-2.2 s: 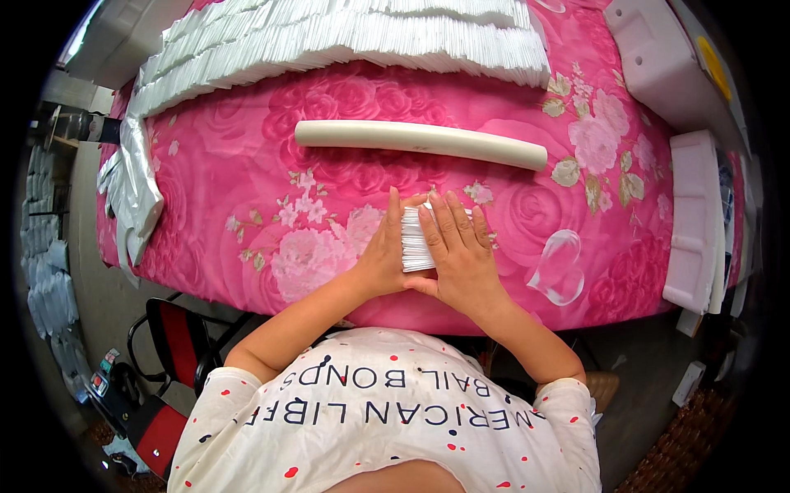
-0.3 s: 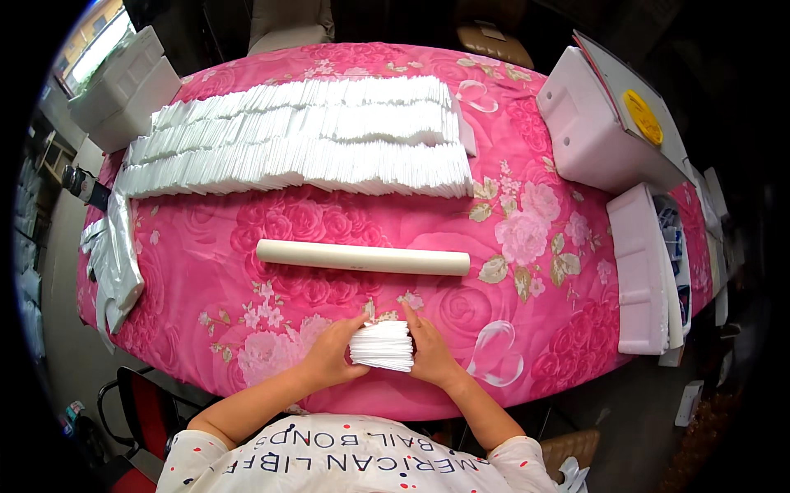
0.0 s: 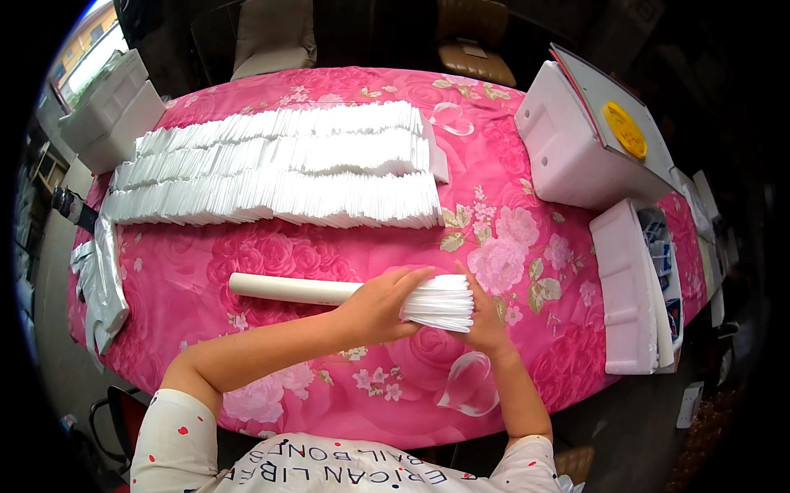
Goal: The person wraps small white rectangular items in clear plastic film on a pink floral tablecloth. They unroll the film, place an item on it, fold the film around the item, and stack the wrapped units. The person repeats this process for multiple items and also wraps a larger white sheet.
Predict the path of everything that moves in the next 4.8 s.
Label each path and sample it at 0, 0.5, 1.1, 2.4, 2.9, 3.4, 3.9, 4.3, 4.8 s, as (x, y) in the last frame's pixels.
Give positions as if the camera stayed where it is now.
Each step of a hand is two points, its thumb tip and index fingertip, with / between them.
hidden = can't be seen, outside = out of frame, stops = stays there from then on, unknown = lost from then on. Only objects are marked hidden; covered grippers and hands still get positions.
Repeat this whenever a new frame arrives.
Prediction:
bundle of folded white plastic aprons: (438, 303) (478, 116) (439, 132) (448, 124) stops
cream plastic tube: (336, 293) (336, 293) (336, 293) (336, 293) (339, 283) (345, 278) (292, 316) (298, 306) (298, 306)
stack of flat white plastic aprons: (101, 286) (101, 286) (101, 286) (96, 292) (104, 288) (119, 329) (170, 367) (170, 368) (206, 339)
left hand: (416, 323)/(433, 270) (477, 139)/(464, 133) (449, 112)/(432, 111) (144, 313)/(125, 300) (128, 303)/(122, 292) (154, 357)/(149, 344) (248, 404)/(239, 385) (262, 441)/(259, 430) (211, 411)/(211, 402)
right hand: (438, 320)/(457, 262) (475, 132)/(474, 116) (454, 122)/(451, 117) (409, 288)/(406, 253) (378, 295)/(372, 263) (373, 293)/(369, 264) (284, 351)/(271, 314) (198, 414)/(172, 385) (185, 385)/(165, 363)

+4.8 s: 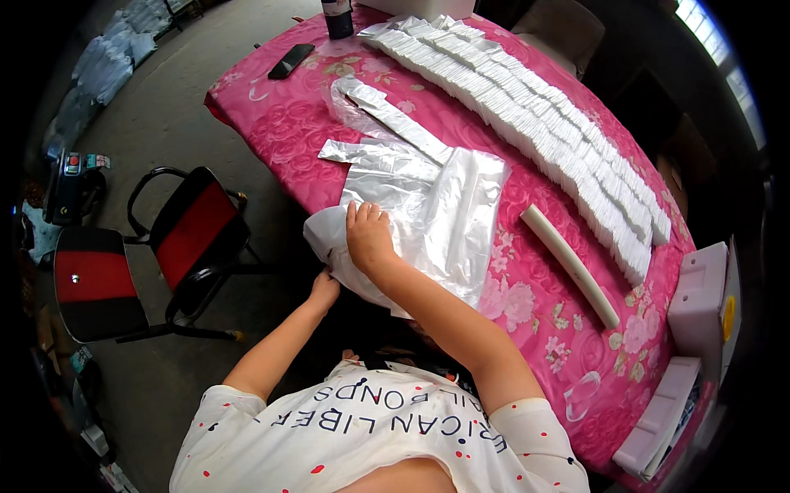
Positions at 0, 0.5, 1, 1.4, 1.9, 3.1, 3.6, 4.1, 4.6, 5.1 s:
cream plastic tube: (574, 264) (574, 264) (574, 264) (574, 264) (574, 264) (639, 404) stops
stack of flat white plastic aprons: (413, 216) (420, 223) (488, 251) (513, 289) (527, 301) (466, 307) (552, 314) (555, 302) (510, 291) (528, 270)
left hand: (335, 272)/(337, 264) (337, 244)/(348, 255) (352, 252)/(342, 245) (349, 233)/(341, 221) (366, 200)/(351, 192) (366, 150)/(348, 144) (380, 149)/(356, 156) (407, 148)/(397, 144) (407, 153)/(397, 154) (415, 160)/(411, 157)
right hand: (354, 234)/(354, 201) (388, 202)/(389, 170) (630, 312)/(628, 296) (623, 391)/(624, 379) (607, 372)/(625, 353) (603, 437)/(609, 442) (583, 390)/(612, 383) (624, 387)/(629, 386) (614, 345)/(645, 344) (536, 244)/(554, 214)

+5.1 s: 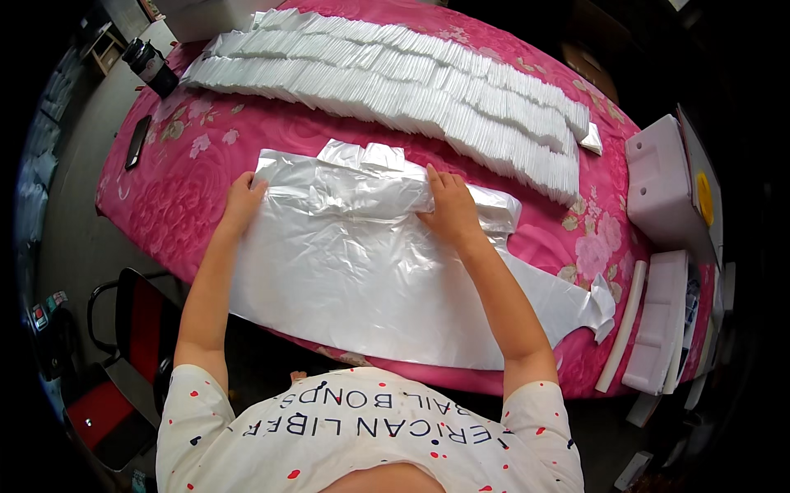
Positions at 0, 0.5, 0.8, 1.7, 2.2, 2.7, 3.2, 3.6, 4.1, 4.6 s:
stack of flat white plastic aprons: (395, 265) (407, 266) (408, 263) (415, 269) (413, 271) (416, 271) (411, 268) (413, 267) (425, 268) (420, 266)
left hand: (265, 183)/(263, 180) (267, 178)/(265, 176) (263, 168)/(261, 167) (302, 186)/(292, 160) (303, 193)/(298, 168) (298, 192)/(295, 168) (299, 186)/(295, 163) (296, 185)/(291, 164) (295, 186)/(285, 162) (281, 222)/(263, 187)
right hand: (424, 210)/(430, 169) (610, 245)/(606, 234) (614, 264)/(610, 258) (527, 243)/(540, 216) (566, 252)/(567, 229) (634, 276)/(645, 254) (590, 316)/(602, 306) (608, 332)/(617, 334) (621, 355)/(625, 348) (622, 323)/(646, 304)

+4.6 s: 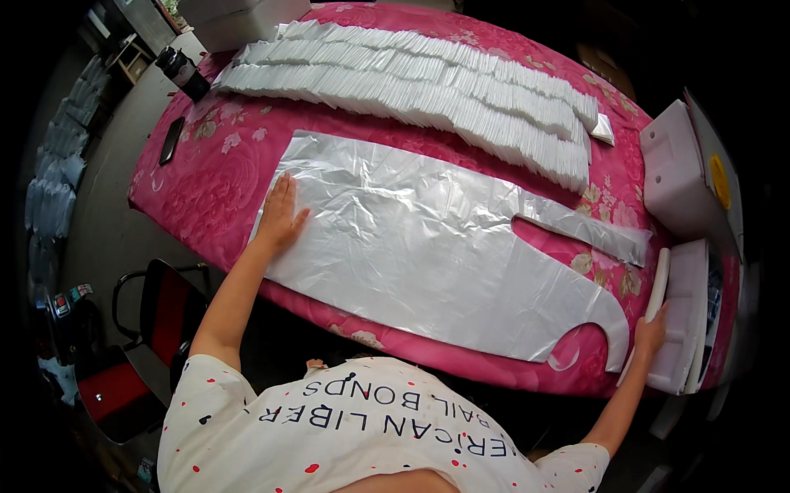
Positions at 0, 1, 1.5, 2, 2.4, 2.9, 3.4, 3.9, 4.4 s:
cream plastic tube: (652, 313) (375, 246) (498, 284) (600, 343) (587, 313) (545, 287) (589, 298) (615, 306) (623, 302)
left hand: (305, 211)/(290, 179) (307, 206)/(295, 175) (296, 202)/(289, 171) (288, 200)/(283, 171) (289, 204)/(284, 173) (286, 208)/(284, 175) stops
right hand: (643, 318)/(667, 298) (364, 254)/(380, 203) (490, 291)/(520, 249) (593, 340)/(625, 315) (577, 318)/(612, 285) (539, 297)/(561, 254) (585, 299)/(610, 264) (613, 302)/(637, 273) (620, 300)/(647, 273)

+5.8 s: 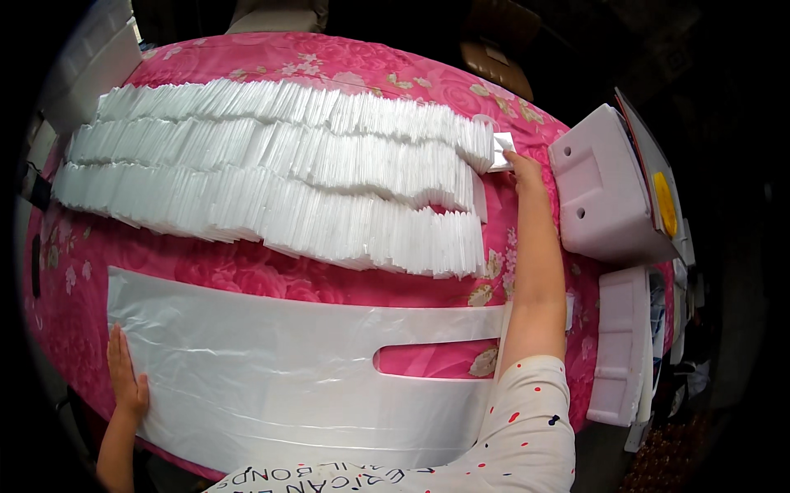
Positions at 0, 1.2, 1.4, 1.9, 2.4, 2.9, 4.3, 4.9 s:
cream plastic tube: (499, 364) (499, 364) (499, 364) (499, 364) (494, 359) (359, 420) (352, 446) (358, 421)
single translucent plastic apron: hidden hidden hidden hidden hidden (306, 401) (328, 447) (282, 404)
right hand: (505, 148)/(513, 155) (488, 168)/(488, 148) (494, 140)/(482, 139) (486, 223)/(513, 191) (473, 416)/(508, 384) (359, 479)/(383, 443) outside (343, 490)/(364, 480)

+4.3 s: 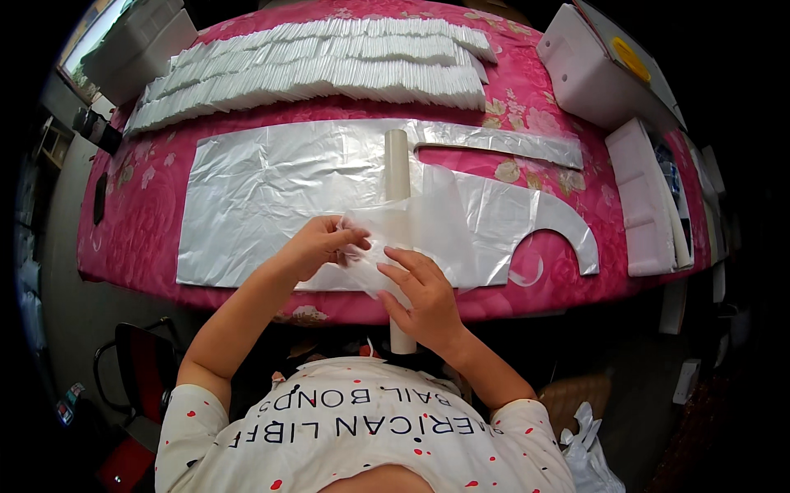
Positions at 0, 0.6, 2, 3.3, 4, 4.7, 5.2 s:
cream plastic tube: (399, 237) (406, 240) (404, 242) (349, 231) (231, 245) (195, 239) (289, 203)
single translucent plastic apron: (377, 228) (339, 208) (363, 193) (344, 194) (227, 207) (191, 192) (292, 159)
left hand: (361, 232)/(366, 236) (289, 215)/(300, 192) (386, 240)/(388, 203) (291, 140)/(309, 142) (190, 310)/(190, 294) (187, 322)/(234, 284) (288, 292)/(298, 278)
right hand: (384, 291)/(384, 265) (390, 313)/(413, 313) (429, 64)/(415, 54) (311, 267)/(295, 229) (204, 254)/(190, 231) (162, 208)/(172, 198) (253, 194)/(273, 177)

